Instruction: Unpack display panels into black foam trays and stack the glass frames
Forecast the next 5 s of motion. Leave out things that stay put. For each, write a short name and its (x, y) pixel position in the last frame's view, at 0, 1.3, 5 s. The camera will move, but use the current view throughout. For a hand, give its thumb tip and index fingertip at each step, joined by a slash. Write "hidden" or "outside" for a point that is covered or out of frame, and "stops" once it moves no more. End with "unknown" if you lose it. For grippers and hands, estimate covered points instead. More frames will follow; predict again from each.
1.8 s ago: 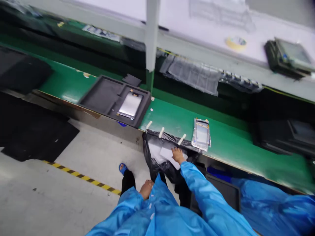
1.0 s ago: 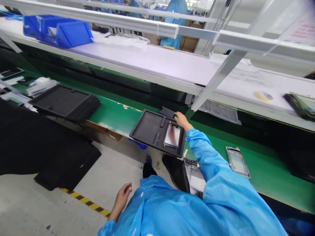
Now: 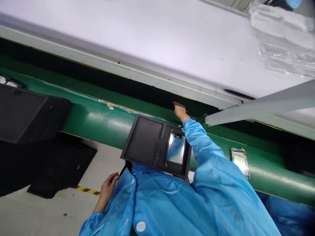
display panel with silver back: (179, 105) (147, 136) (146, 147)
left hand: (118, 171)/(118, 170) (141, 148)/(140, 141) outside
right hand: (176, 107)/(172, 104) (151, 144)/(155, 138) (242, 187)/(238, 178)

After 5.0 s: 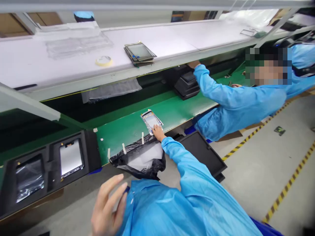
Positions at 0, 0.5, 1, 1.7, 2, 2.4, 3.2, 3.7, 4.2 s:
glass frame with blue tab: (152, 121) (151, 120) (124, 166) (124, 190) (122, 194) (126, 199) (88, 200) (96, 200) (129, 170)
clear protective film: hidden hidden hidden (122, 188) (158, 148) (119, 180) (134, 176) hidden hidden
left hand: (123, 200)/(123, 190) (132, 185)/(132, 182) (120, 164)/(127, 157) (117, 211)/(123, 181) (112, 208)/(121, 190) (114, 215)/(123, 203) (89, 206)/(95, 200) (92, 203)/(99, 197) (121, 182)/(129, 176)
right hand: (155, 132)/(152, 128) (153, 128)/(150, 125) (127, 189)/(122, 181) (126, 184)/(127, 186) (168, 152)/(169, 150) (128, 181)/(135, 177) (144, 164)/(145, 164) (130, 161)/(132, 161) (139, 178)/(140, 165)

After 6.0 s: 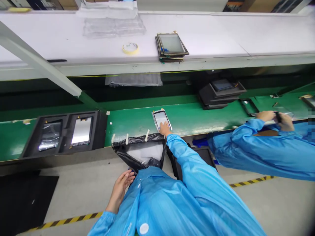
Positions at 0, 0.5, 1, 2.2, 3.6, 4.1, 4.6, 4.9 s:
glass frame with blue tab: (162, 120) (162, 120) (168, 116) (102, 172) (63, 207) (58, 189) (82, 175) (112, 166)
left hand: (130, 173)/(131, 171) (121, 181)/(123, 178) (127, 172)/(128, 170) (101, 169)/(114, 159) (91, 194)/(99, 185) (80, 190)/(82, 186) (104, 176)/(107, 172) (125, 162)/(130, 157)
right hand: (159, 130)/(162, 123) (158, 129)/(161, 121) (172, 121)/(172, 119) (110, 187)/(112, 186) (123, 195)/(120, 191) unknown

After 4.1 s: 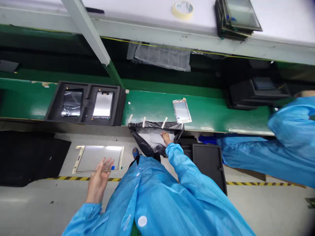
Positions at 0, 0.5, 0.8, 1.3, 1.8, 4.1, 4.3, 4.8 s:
display panel with silver back: (8, 66) (8, 66) (8, 66) (8, 66) (8, 66) (9, 60) outside outside
glass frame with blue tab: (98, 159) (125, 151) (153, 141) (234, 22) hidden hidden (241, 4) (241, 4)
left hand: (104, 161)/(105, 158) (128, 154)/(129, 151) (154, 147)/(156, 142) (158, 150)/(157, 145) (151, 152)/(150, 149) outside outside outside

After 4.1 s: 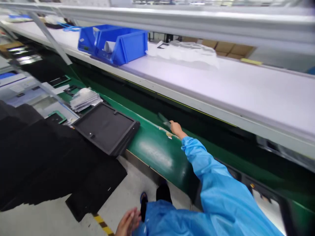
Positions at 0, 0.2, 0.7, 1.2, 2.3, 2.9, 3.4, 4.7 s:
display panel with silver back: (164, 120) (152, 180) outside outside (224, 194) (221, 193) (223, 190) (218, 202)
left hand: (133, 208)/(135, 208) (128, 193)/(136, 189) (179, 234)/(179, 214) (216, 224)/(208, 207) (218, 198)/(210, 185) (218, 193)/(211, 182) (224, 197)/(215, 184) outside
right hand: (172, 126)/(170, 122) (168, 182)/(160, 177) outside/(213, 226) unknown

